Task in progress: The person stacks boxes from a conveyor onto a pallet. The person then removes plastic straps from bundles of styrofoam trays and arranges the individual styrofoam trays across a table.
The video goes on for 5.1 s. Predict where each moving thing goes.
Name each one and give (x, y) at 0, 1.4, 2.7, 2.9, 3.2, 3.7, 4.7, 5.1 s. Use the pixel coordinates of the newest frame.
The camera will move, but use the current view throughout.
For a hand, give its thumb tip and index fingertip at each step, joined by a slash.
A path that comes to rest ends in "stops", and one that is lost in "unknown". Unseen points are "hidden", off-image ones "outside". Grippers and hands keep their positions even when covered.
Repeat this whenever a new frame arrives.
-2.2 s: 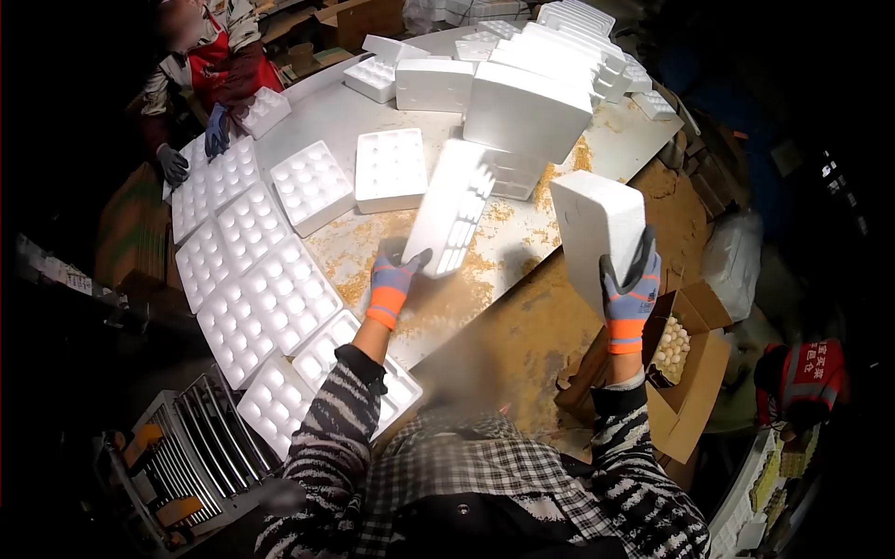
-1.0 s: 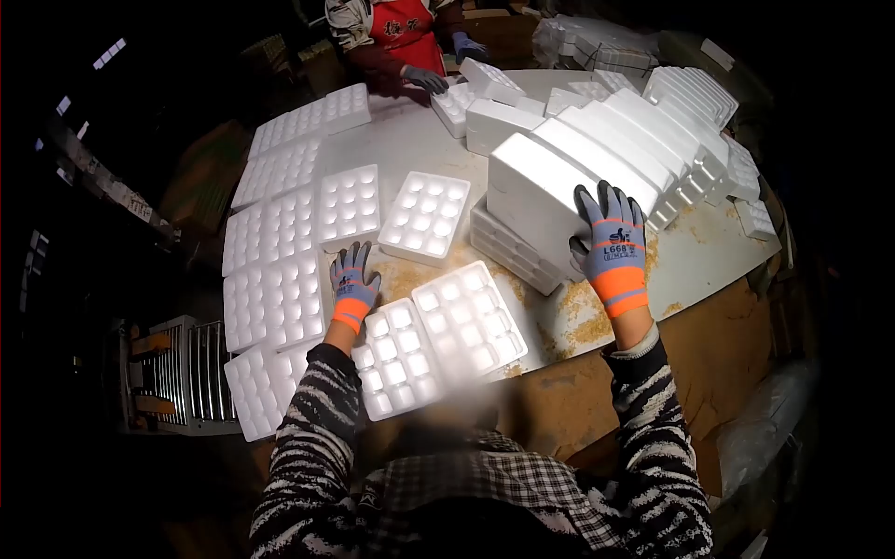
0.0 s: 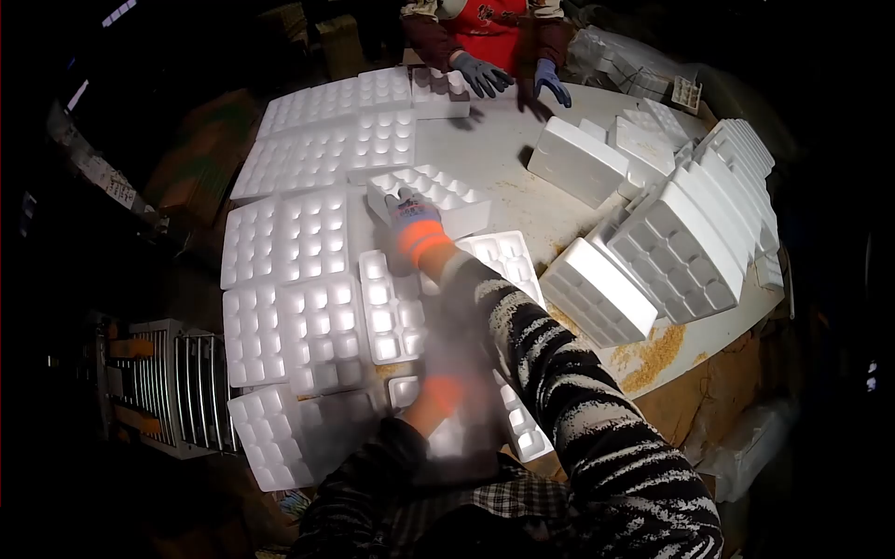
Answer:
white foam tray: (520, 419) (520, 419) (548, 405) (543, 410) (545, 405) (553, 397) stops
white foam tray: (501, 268) (493, 313) (491, 292) stops
white foam tray: (427, 203) (470, 191) stops
white foam tray: (598, 291) (494, 204) (577, 278) stops
white foam tray: (678, 259) (678, 259) (697, 258) (681, 272) (619, 388) (605, 357) (608, 370) (608, 370)
white foam tray: hidden hidden hidden hidden (702, 248) (724, 259) (670, 362) (670, 362)
white foam tray: hidden hidden hidden hidden (641, 278) (641, 278) (684, 229) (577, 192)
white foam tray: hidden hidden hidden hidden hidden hidden (710, 222) (662, 157)
left hand: (484, 363)/(473, 336) (485, 335)/(491, 308) (533, 450)/(544, 430) (534, 441)/(535, 428) (536, 435)/(536, 426) (606, 442)/(628, 410) (699, 261)/(710, 222) (610, 200)/(606, 182)
right hand: (397, 235)/(392, 200) (495, 258)/(482, 225) (666, 244)/(685, 196) (694, 286)/(726, 237) (645, 366)/(663, 336) (764, 286)/(773, 268) (753, 243)/(757, 219) (733, 184)/(726, 155)

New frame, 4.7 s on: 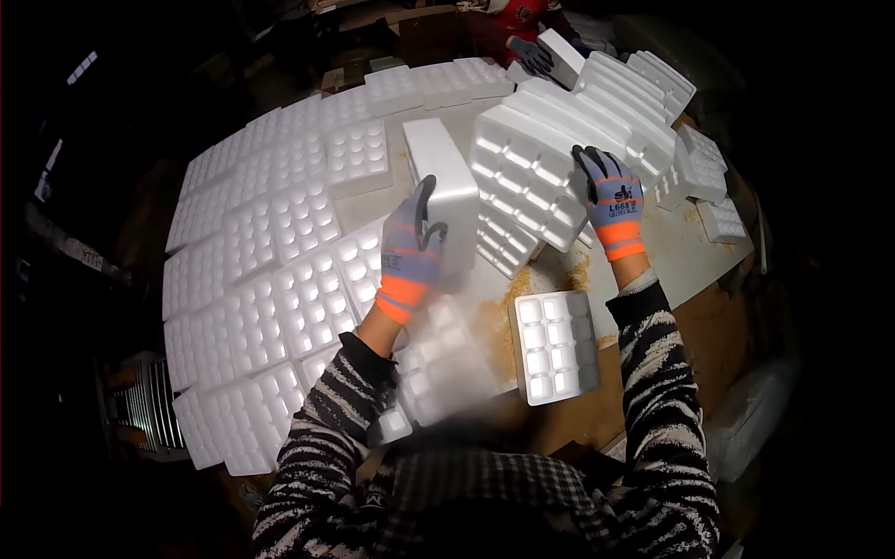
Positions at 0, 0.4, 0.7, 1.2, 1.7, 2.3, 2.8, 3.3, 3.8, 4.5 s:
white foam tray: (366, 259) (366, 259) (366, 259) (366, 259) (366, 259) (366, 259) (389, 264) (391, 272) stops
white foam tray: (555, 347) (555, 347) (555, 347) (555, 347) (555, 347) (555, 347) (555, 347) (555, 347) (563, 340) (546, 327)
white foam tray: (441, 196) (354, 192) (362, 195) (360, 188) (373, 183) (370, 185) stops
white foam tray: (529, 175) (439, 121) (419, 122) (426, 143) (442, 136) (428, 149) (435, 161) stops
white foam tray: (503, 240) (503, 240) (503, 240) (503, 240) (503, 240) (503, 240) (482, 223) (474, 231) (502, 244) (502, 244)
white foam tray: hidden hidden hidden hidden hidden hidden hidden hidden (681, 285) (607, 304)
left hand: (436, 231)/(430, 180) (366, 192)/(370, 173) (391, 196)/(408, 180) (400, 206)/(414, 183) (408, 236)/(398, 204) (376, 215)/(378, 210) (447, 293)/(435, 256) (490, 290)/(487, 255) (574, 377)/(580, 337) (625, 343)/(623, 318)
right hand: (591, 183)/(579, 147) (518, 115)/(506, 83) (455, 84)/(457, 81) (434, 117)/(439, 109) (434, 157)/(421, 152) (431, 158)/(426, 160) (456, 216)/(445, 177) (545, 151)/(536, 113) (706, 314)/(717, 288) (620, 187)/(625, 151)

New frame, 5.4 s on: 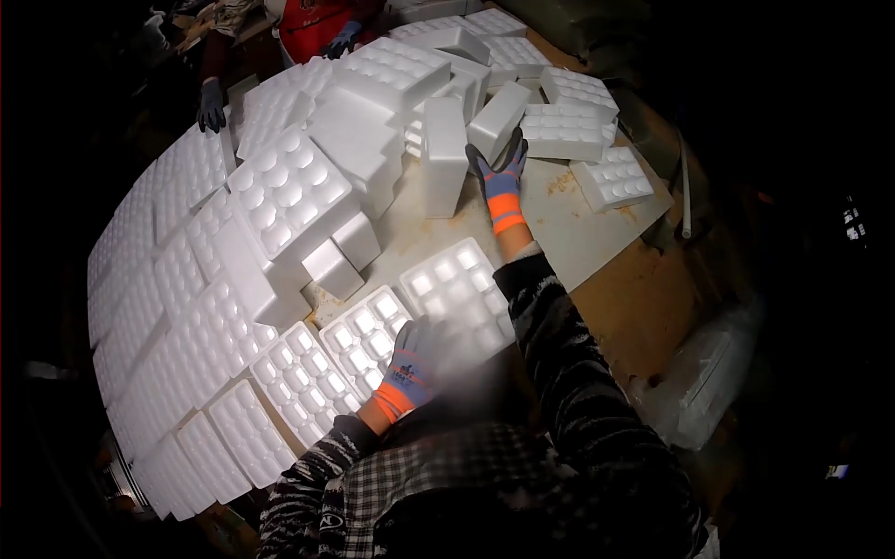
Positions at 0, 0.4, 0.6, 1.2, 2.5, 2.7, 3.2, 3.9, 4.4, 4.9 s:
white foam tray: (371, 340) (336, 368) (336, 368) (336, 368) (336, 368) (336, 368) hidden hidden hidden hidden
white foam tray: (459, 296) (464, 281) (467, 275) (404, 324) (404, 324) (404, 324) hidden hidden hidden hidden
white foam tray: (443, 154) (498, 192) (540, 243) (536, 239) (648, 166) (648, 166) (648, 166) hidden hidden hidden
white foam tray: (498, 122) (498, 122) (498, 122) (503, 121) (620, 206) (618, 202) stops
white foam tray: (564, 130) (564, 130) (564, 130) (564, 130) (592, 120) (623, 108) (666, 149) (658, 152) stops
white foam tray: (611, 177) (611, 177) (611, 177) (611, 177) (611, 177) (611, 177) (611, 177) (651, 108) (658, 163) (666, 152)
white foam tray: (580, 91) (580, 91) (580, 91) (580, 91) (580, 91) (580, 91) (580, 91) (586, 80) (595, 126) (604, 129)
left hand: (453, 376)/(454, 334) (460, 337)/(460, 307) (463, 335)/(463, 306) (520, 300)/(521, 272) (646, 235)/(643, 207) (637, 234)/(631, 216) (627, 154)/(626, 127) (586, 105)/(587, 99) (600, 163)/(603, 146) (596, 146)/(599, 128)
right hand: (460, 158)/(516, 129) (547, 236)/(536, 210) (572, 286)/(557, 275) (514, 143)/(505, 111) (604, 160)/(598, 138) (633, 148)/(629, 137) (650, 160)/(648, 149) (648, 143)/(641, 141) (671, 194)/(667, 191) (637, 165)/(627, 139)

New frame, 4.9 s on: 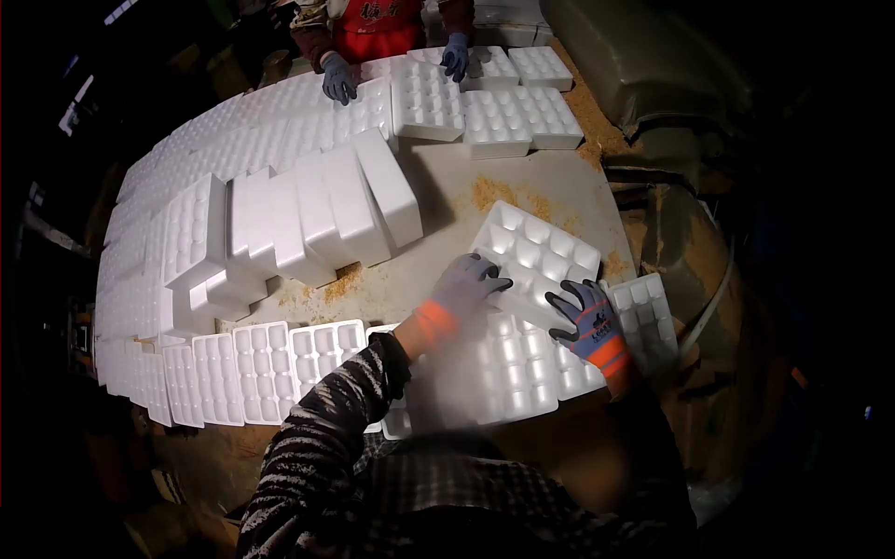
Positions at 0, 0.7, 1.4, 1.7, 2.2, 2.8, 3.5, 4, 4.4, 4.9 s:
white foam tray: (534, 263) (599, 221) (592, 242) stops
white foam tray: (389, 189) (500, 223) (524, 246) (524, 246) (524, 246) (524, 246) (524, 246) (524, 246) (520, 255) (524, 248)
white foam tray: hidden (406, 202) (404, 198) (509, 143) (581, 172) (569, 161) stops
white foam tray: hidden (337, 209) (339, 194) (384, 177) (494, 172) (500, 167) (507, 160) stops
white foam tray: hidden hidden (294, 205) (294, 205) (294, 205) (294, 205) (431, 226) (422, 189) (423, 173) (423, 173)
white foam tray: hidden hidden hidden hidden (339, 202) (339, 202) (367, 215) (342, 256) (408, 270) (423, 256)
left hand: (485, 291)/(504, 266) (548, 275)/(562, 244) (349, 234)/(321, 205) (403, 227)/(380, 185) (551, 191)/(550, 142) (523, 190)/(535, 170) (369, 274)/(350, 226) (385, 316)/(364, 276) (449, 324)/(453, 278) (442, 318)/(445, 293)
right hand: (559, 333)/(559, 291) (584, 260)/(594, 238) (417, 235)/(409, 227) (540, 175)/(531, 161) (615, 173)/(609, 162) (592, 171)/(588, 169) (424, 280)/(411, 261) (456, 204)/(447, 178) (475, 212)/(477, 178) (450, 313)/(441, 271)

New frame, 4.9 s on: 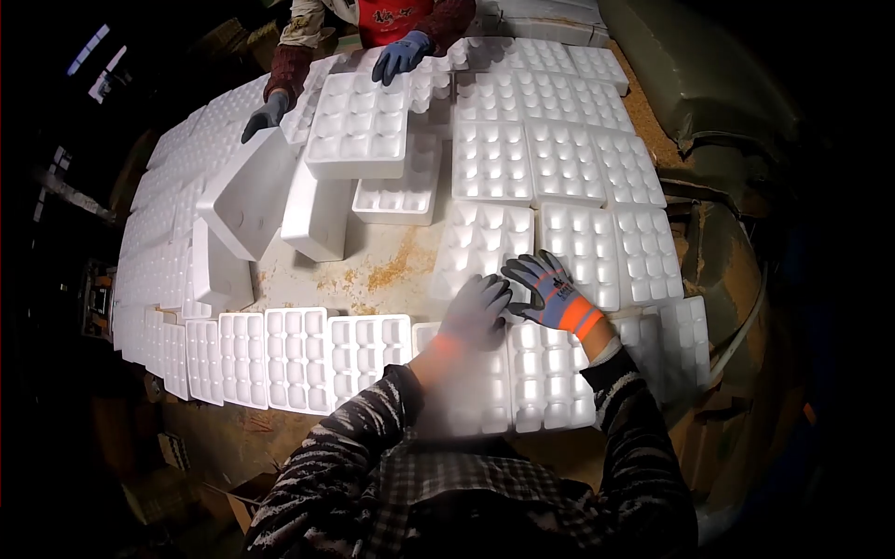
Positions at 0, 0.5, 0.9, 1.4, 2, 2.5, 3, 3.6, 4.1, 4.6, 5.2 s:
white foam tray: (646, 254) (646, 254) (646, 254) (646, 254) (646, 254) (646, 254) (646, 254) (646, 254) (647, 251) (610, 256) (602, 264)
white foam tray: (579, 256) (579, 256) (579, 256) (579, 256) (579, 256) (579, 256) (579, 256) (579, 256) (579, 256) (550, 256) (537, 267)
white foam tray: (482, 252) (496, 252) (496, 252) (496, 252) (496, 252) (496, 252) (496, 252) (496, 252) (496, 252) (461, 258) (448, 262)
white foam tray: (316, 210) (316, 210) (313, 199) (282, 253) (301, 262) (301, 262) (301, 262) (301, 262) (301, 262) hidden hidden
white foam tray: (221, 268) (221, 268) (219, 257) (218, 290) (230, 269) (241, 268) (241, 268) (241, 268) (241, 268) hidden hidden
left hand: (503, 320)/(510, 293) (252, 270)/(215, 253) (219, 292)/(194, 269) (214, 344)/(197, 310) (239, 307)/(239, 281) (259, 374)/(251, 338) (284, 409)/(282, 374) (287, 409)/(303, 401) (283, 408)/(295, 382) (293, 396)/(301, 393) (287, 397)/(293, 394)
right hand: (511, 315)/(504, 270) (368, 289)/(349, 270) (295, 252)/(280, 235) (273, 301)/(271, 287) (310, 317)/(306, 279) (372, 339)/(377, 304) (479, 393)/(520, 378) (645, 387)/(664, 377) (635, 306)/(652, 283) (601, 308)/(607, 289) (583, 205)/(598, 179)

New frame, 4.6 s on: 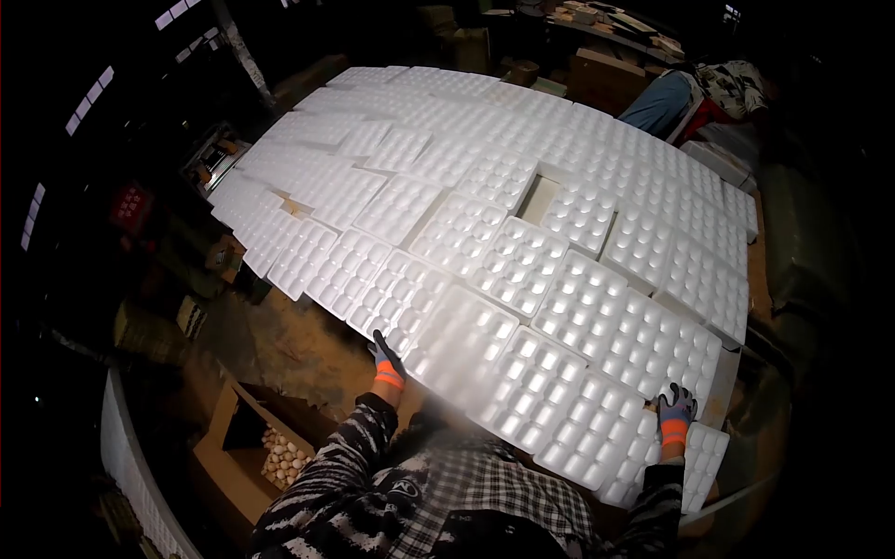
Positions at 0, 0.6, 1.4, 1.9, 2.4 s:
white foam tray: (685, 363) (678, 365) (678, 365) (690, 374) (698, 381)
white foam tray: (713, 291) (725, 305) (719, 305) (707, 292) (707, 292)
white foam tray: (657, 259) (689, 279) (672, 275) stops
left hand: (375, 330)/(377, 335) (374, 325)/(373, 329) (378, 326)/(387, 330) (380, 338)/(377, 346) (398, 351)/(406, 358)
right hand: (661, 398)/(673, 385) (687, 309)/(706, 295) (690, 317)/(698, 315) (682, 333)/(698, 320) (667, 415)/(696, 405)

